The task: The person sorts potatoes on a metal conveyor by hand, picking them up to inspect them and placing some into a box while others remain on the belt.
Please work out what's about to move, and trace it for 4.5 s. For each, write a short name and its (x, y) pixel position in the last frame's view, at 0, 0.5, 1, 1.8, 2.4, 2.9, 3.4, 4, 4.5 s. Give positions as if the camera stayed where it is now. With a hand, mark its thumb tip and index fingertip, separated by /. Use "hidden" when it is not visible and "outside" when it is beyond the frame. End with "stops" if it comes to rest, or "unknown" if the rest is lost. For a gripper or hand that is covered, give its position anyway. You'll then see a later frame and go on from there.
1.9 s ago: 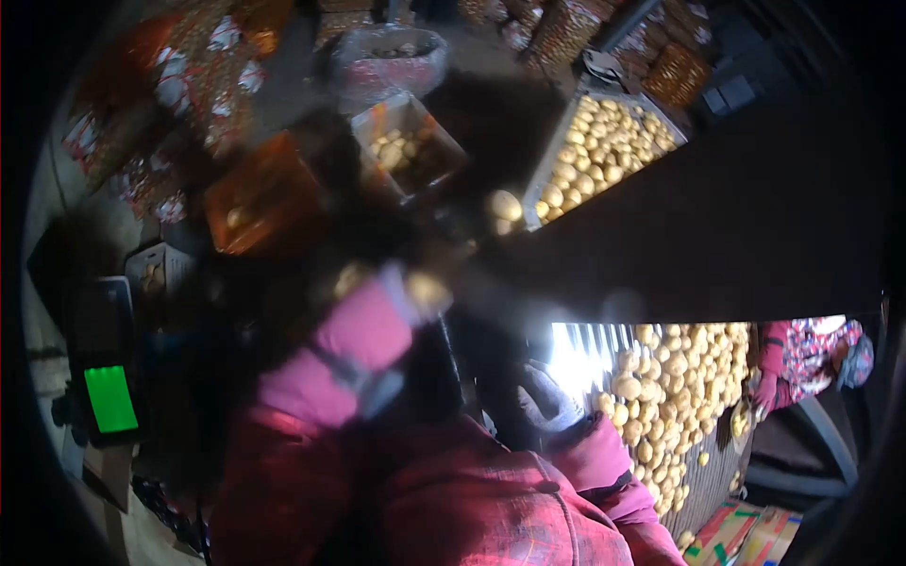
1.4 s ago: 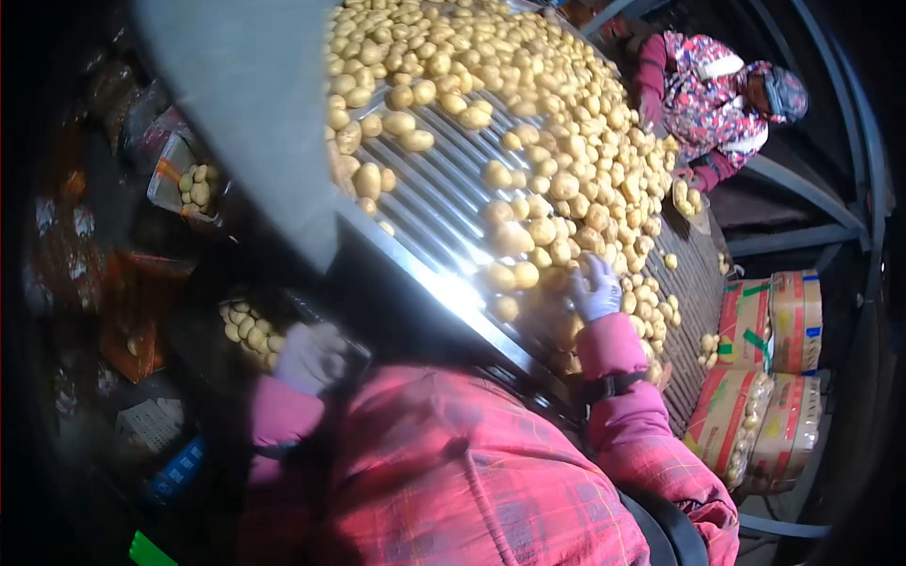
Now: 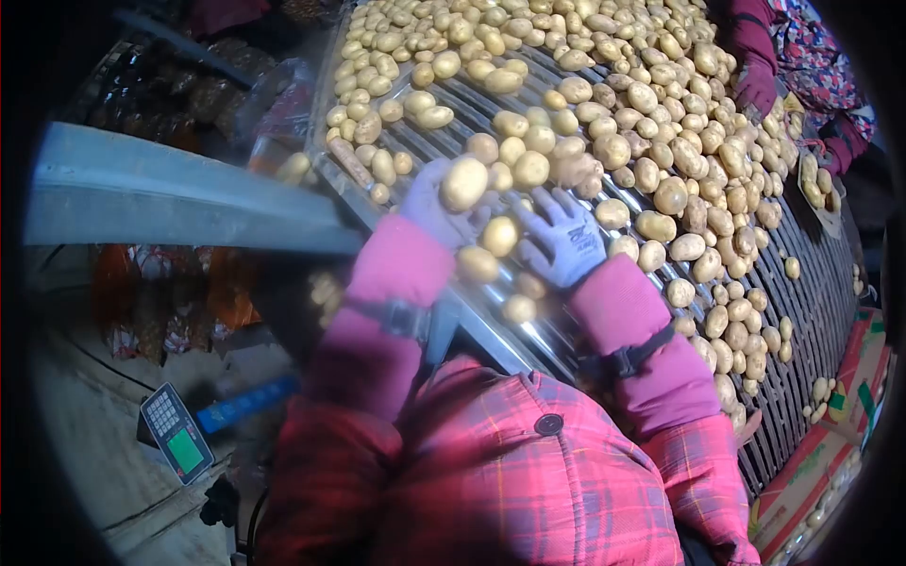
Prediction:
large oval yellow potato: (464, 183) (458, 208) (461, 224) (439, 219) (431, 230) (425, 230) (420, 242) (422, 237) (373, 290)
oval yellow potato: hidden hidden hidden hidden (442, 188) (434, 187) (435, 197) (430, 192) (374, 247)
left hand: (445, 166)/(474, 158) (462, 211)/(461, 186) (440, 200)/(461, 195) (436, 207)/(463, 183) (411, 178)/(465, 176) (406, 178)/(455, 170) (431, 184)/(464, 184) (395, 176)/(455, 162) (349, 238)/(399, 214)
right hand: (526, 247)/(522, 209) (680, 235)/(705, 209) (521, 183)/(521, 151) (479, 185)/(470, 158) (528, 149)/(525, 136) (532, 217)/(533, 195) (484, 164)/(494, 138) (579, 107)/(587, 91) (398, 262)/(390, 217)

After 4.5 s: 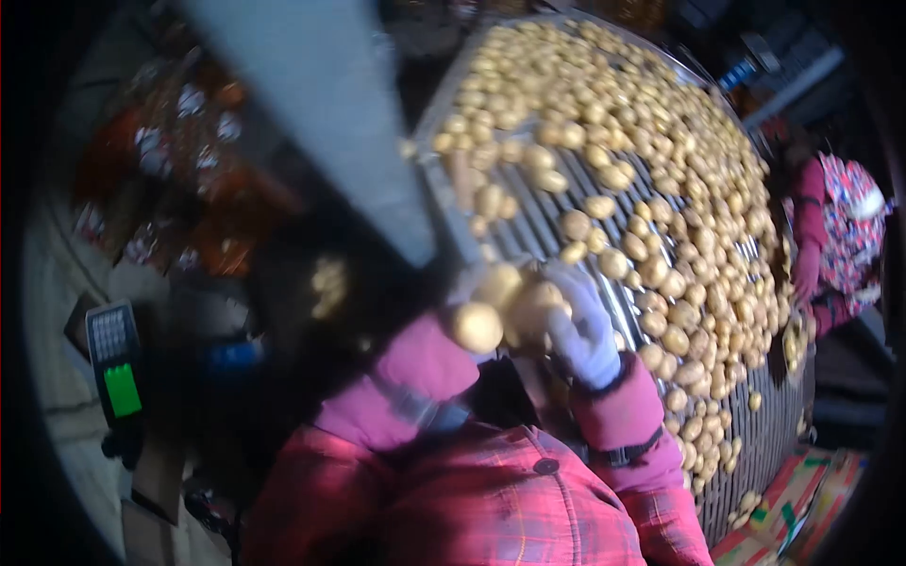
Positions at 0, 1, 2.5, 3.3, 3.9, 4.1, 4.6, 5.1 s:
handful of yellow potatoes: hidden hidden hidden (663, 282) (586, 344) (586, 341) (587, 335) (556, 311)
left hand: (475, 267)/(530, 267) (352, 216)/(367, 224) (556, 315)/(554, 292) (562, 280)/(577, 280) (584, 302)/(611, 315) (597, 325)/(603, 322) (581, 286)/(619, 311) (545, 270)/(591, 292)
right hand: (544, 319)/(546, 274) (581, 382)/(602, 358) (668, 318)/(684, 297) (654, 289)/(667, 268) (668, 362)/(688, 340) (622, 370)/(640, 336) (627, 313)/(639, 292) (599, 326)/(623, 293)

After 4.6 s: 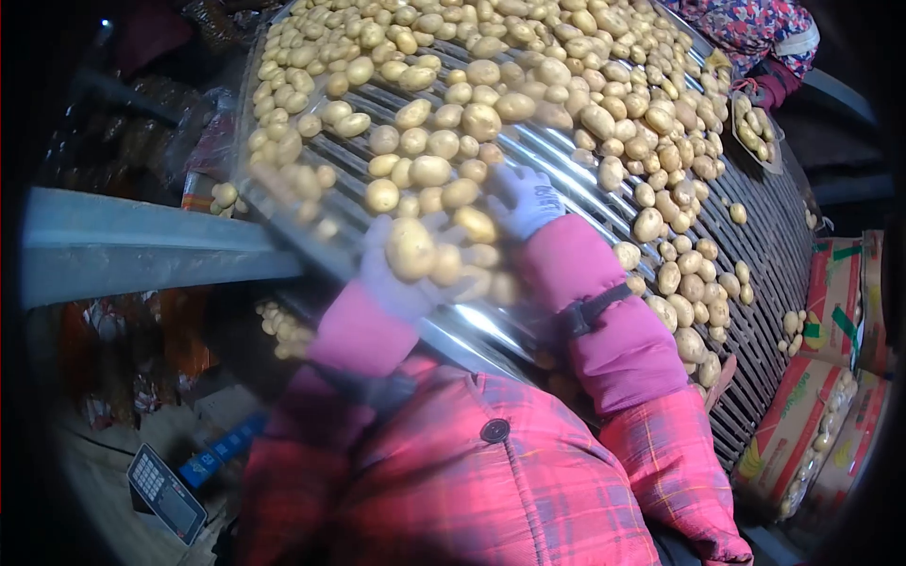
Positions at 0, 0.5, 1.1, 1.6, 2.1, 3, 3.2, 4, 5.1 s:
handful of yellow potatoes: (422, 253) (372, 249) (250, 325) (184, 320) hidden hidden hidden hidden hidden
large pale potato: hidden hidden hidden hidden hidden (650, 326) (650, 326) (650, 326) (522, 287)
left hand: (377, 211)/(450, 206) (334, 222)/(399, 209) (234, 329)/(261, 316) (162, 312)/(170, 305) (269, 304)/(280, 317) (494, 367)/(518, 342) (535, 403)/(579, 365) (516, 252)/(530, 215) (553, 255)/(569, 265)
right hand: (491, 197)/(496, 168) (460, 230)/(470, 181) (280, 389)/(240, 370) (274, 359)/(248, 339) (676, 341)/(707, 341) (637, 416)/(668, 400) (589, 394)/(632, 367) (702, 360)/(714, 352) (626, 270)/(635, 237)

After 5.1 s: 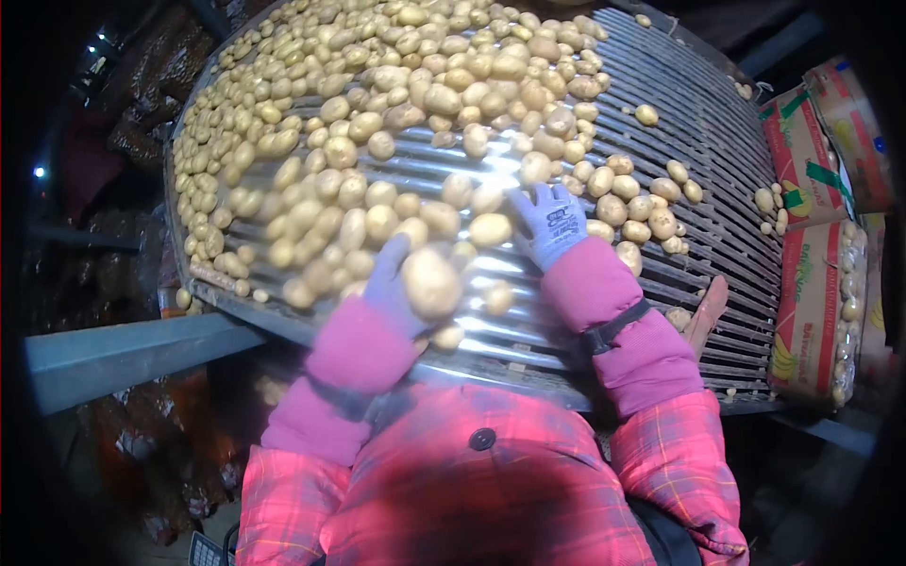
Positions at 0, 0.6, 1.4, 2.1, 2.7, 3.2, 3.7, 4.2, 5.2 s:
large pale potato: (430, 283) (359, 324) (287, 391) (296, 344) (312, 334) (292, 315) (299, 321) (301, 327) (292, 334)
large yellow potato: (490, 229) (367, 275) (268, 357) (279, 304) (299, 289) (280, 268) (291, 277) (294, 280) (257, 298)
large tan potato: hidden hidden hidden hidden hidden hidden hidden (411, 73) (353, 279)
left hand: (409, 245)/(445, 246) (345, 253)/(383, 240) (231, 367)/(261, 338) (242, 293)/(275, 283) (290, 287)/(306, 268) (271, 236)/(309, 224) (290, 259)/(309, 253) (283, 268)/(312, 256) (226, 292)/(246, 264)
right hand: (522, 224)/(515, 189) (539, 143)/(549, 116) (407, 274)/(388, 230) (400, 102)/(414, 73) (342, 138)/(337, 120) (453, 89)/(457, 65) (488, 103)/(495, 84) (478, 72)/(487, 46) (336, 166)/(336, 143)

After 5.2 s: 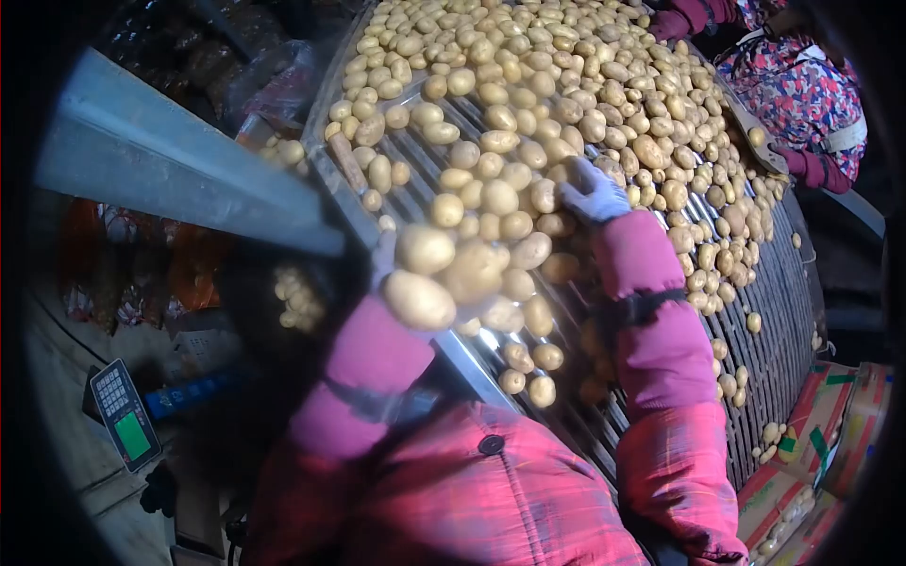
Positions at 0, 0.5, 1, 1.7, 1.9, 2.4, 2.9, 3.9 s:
large pale potato: (419, 300) (414, 332) (260, 396) (166, 327) hidden hidden hidden hidden
large yellow potato: (425, 249) (426, 275) (245, 350) (149, 315) hidden hidden hidden hidden
large tan potato: (471, 272) (482, 292) (414, 300) (191, 282) hidden hidden hidden hidden
round tan potato: (563, 173) (537, 196) (294, 315) hidden hidden hidden hidden hidden
left hand: (437, 238)/(476, 228) (410, 252)/(461, 256) (257, 381)/(258, 360) (140, 335)/(154, 306) (167, 307)/(192, 295) (276, 270)/(306, 265) (517, 335)/(539, 274) (489, 265)/(488, 252)
right hand: (559, 184)/(566, 161) (550, 179)/(528, 175) (331, 295)/(329, 268) (378, 289)/(365, 272) (374, 288)/(362, 271) (375, 317)/(371, 288) (589, 364)/(632, 317) (563, 312)/(564, 267)

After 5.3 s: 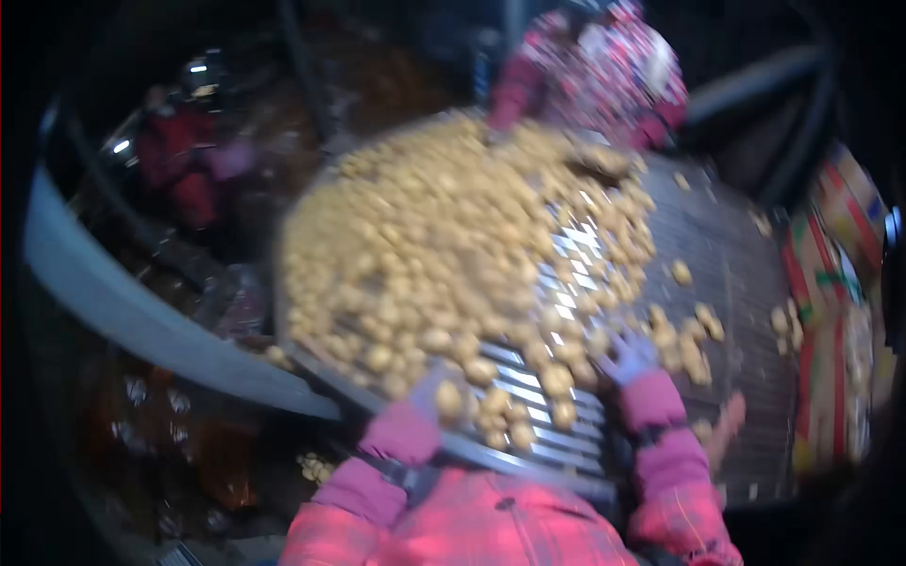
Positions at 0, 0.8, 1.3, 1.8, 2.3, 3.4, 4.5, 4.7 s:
yellow potato: (450, 400) (419, 381) (395, 397) (372, 412) (349, 427) hidden hidden hidden
left hand: (454, 381)/(458, 371) (420, 359)/(430, 352) (427, 360)/(432, 357) (429, 359)/(433, 356) (319, 406)/(343, 395) (250, 427)/(247, 419) (441, 358)/(478, 350) (435, 357)/(460, 344)
right hand: (596, 351)/(599, 323) (654, 321)/(659, 306) (599, 296)/(600, 276) (500, 347)/(496, 317) (502, 341)/(495, 314) (533, 375)/(533, 346) (507, 336)/(500, 315) (519, 343)/(504, 323)

